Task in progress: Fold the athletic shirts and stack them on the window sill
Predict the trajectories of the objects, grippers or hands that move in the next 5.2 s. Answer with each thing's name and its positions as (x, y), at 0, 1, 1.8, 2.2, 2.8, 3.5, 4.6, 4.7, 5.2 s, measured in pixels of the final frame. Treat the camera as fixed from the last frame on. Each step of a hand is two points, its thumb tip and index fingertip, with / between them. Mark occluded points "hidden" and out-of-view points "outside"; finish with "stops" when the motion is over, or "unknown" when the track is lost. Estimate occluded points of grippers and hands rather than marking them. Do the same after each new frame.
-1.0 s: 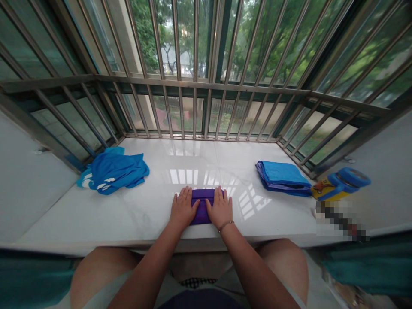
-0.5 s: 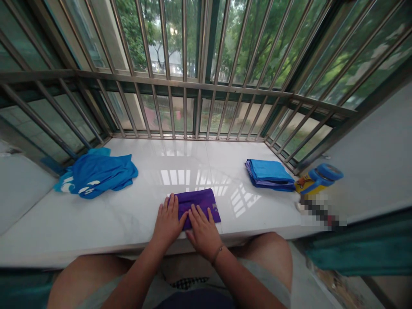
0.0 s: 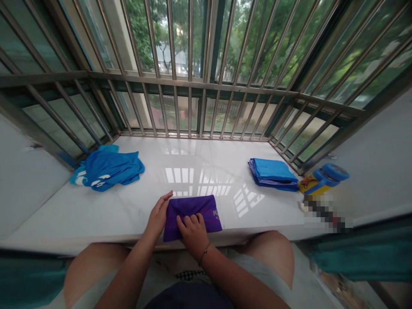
purple athletic shirt: (192, 215) hidden (275, 173) stops
blue athletic shirt with chest logos: (114, 168) (114, 168) (114, 168) (115, 166) (178, 204) (194, 232) (211, 240) (204, 236) (172, 204)
left hand: (167, 200)/(171, 194) (162, 198)/(168, 200) (166, 199)/(172, 204) (140, 181)/(132, 171) (177, 224)/(181, 216) (167, 217)/(167, 222) (177, 233)/(185, 225) (157, 226)/(167, 213) (151, 141)/(158, 134)

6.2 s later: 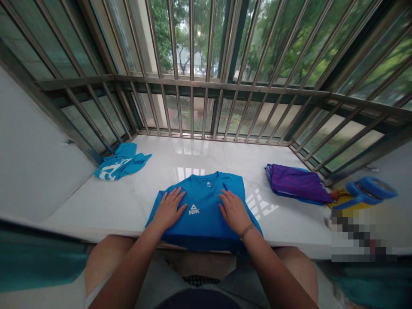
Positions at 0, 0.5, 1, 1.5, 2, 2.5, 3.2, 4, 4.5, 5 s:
blue athletic shirt with chest logos: (203, 212) (202, 214) (198, 212) (197, 213) (197, 213) (198, 207) (201, 204) (199, 203) (203, 206) (205, 205)
left hand: (185, 204)/(185, 192) (168, 198)/(171, 188) (156, 191)/(149, 186) (129, 197)/(129, 191) (167, 184)/(165, 183) (168, 167)/(167, 168) (195, 174)/(191, 165) unknown
right hand: (222, 204)/(219, 197) (263, 207)/(261, 205) (216, 204)/(216, 191) (213, 200)/(216, 189) (213, 199)/(216, 188) (213, 184)/(216, 175) (209, 177)/(212, 169) (230, 226)/(233, 231) (265, 232)/(267, 240) (254, 200)/(255, 202)

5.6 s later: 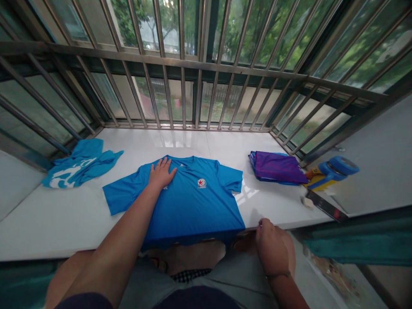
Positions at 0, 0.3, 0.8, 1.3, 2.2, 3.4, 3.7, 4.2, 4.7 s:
blue athletic shirt with chest logos: (190, 201) (190, 201) (192, 200) (181, 200) stops
right hand: (259, 226)/(257, 228) (241, 230)/(246, 237) (236, 177)/(242, 180) (241, 170)/(241, 171) (232, 195)/(232, 188) (224, 196)/(220, 194) (230, 202)/(223, 198) (233, 194)/(230, 192) (236, 197)/(232, 192)

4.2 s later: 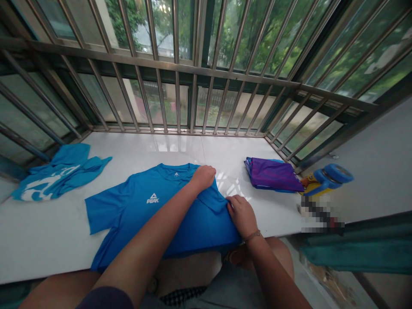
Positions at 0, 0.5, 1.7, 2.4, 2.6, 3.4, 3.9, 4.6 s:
blue athletic shirt with chest logos: (173, 211) (174, 211) (174, 211) (173, 215) (178, 216) (180, 216) (181, 214) (182, 212)
left hand: (213, 175)/(212, 176) (217, 180)/(216, 170) (194, 185)/(193, 174) (124, 207)/(129, 198) (128, 223)/(133, 208) (117, 234)/(128, 219) (111, 233)/(122, 221) (108, 229)/(118, 226)
right hand: (228, 203)/(225, 201) (232, 207)/(227, 201) (214, 207)/(217, 192) (180, 217)/(182, 201) (158, 217)/(167, 201) (129, 234)/(130, 233) (150, 182)/(155, 179) (144, 173)/(145, 173)

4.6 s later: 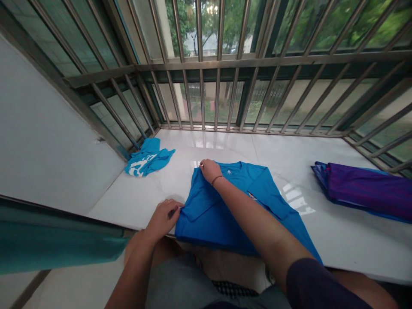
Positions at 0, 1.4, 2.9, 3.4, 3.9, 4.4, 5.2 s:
blue athletic shirt with chest logos: (237, 209) (229, 206) (227, 206) (226, 206) (228, 206) (232, 202) (233, 216)
left hand: (179, 208)/(185, 207) (197, 169)/(195, 165) (186, 170)/(188, 170) (189, 167)/(188, 168) (207, 165)/(204, 164) (211, 149)/(210, 150) (194, 184)/(189, 182)
right hand: (201, 166)/(201, 167) (269, 170)/(266, 165) (210, 191)/(213, 188) (236, 170)/(238, 171) (256, 167)/(256, 166) (266, 157)/(265, 158) (281, 210)/(280, 210)

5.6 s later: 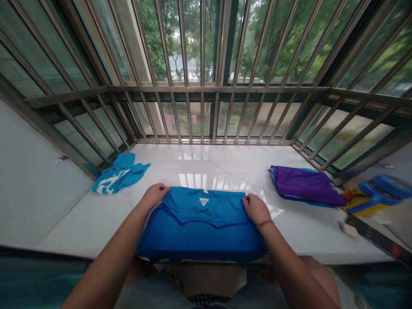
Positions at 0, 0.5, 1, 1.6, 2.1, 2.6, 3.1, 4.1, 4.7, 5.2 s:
left hand: (169, 188)/(166, 193) (166, 200)/(162, 203) (169, 202)/(170, 201) (183, 221)/(185, 221) (177, 193)/(176, 190) (175, 182)/(176, 183) (171, 203)/(173, 204) (165, 206)/(161, 203) (169, 209)/(167, 203) (169, 205)/(166, 202)
right hand: (244, 198)/(245, 201) (244, 198)/(246, 201) (238, 203)/(241, 200) (226, 224)/(226, 223) (238, 194)/(236, 191) (244, 185)/(241, 184) (244, 210)/(242, 207) (249, 201)/(252, 198) (250, 191)/(251, 188) (253, 190)/(251, 189)

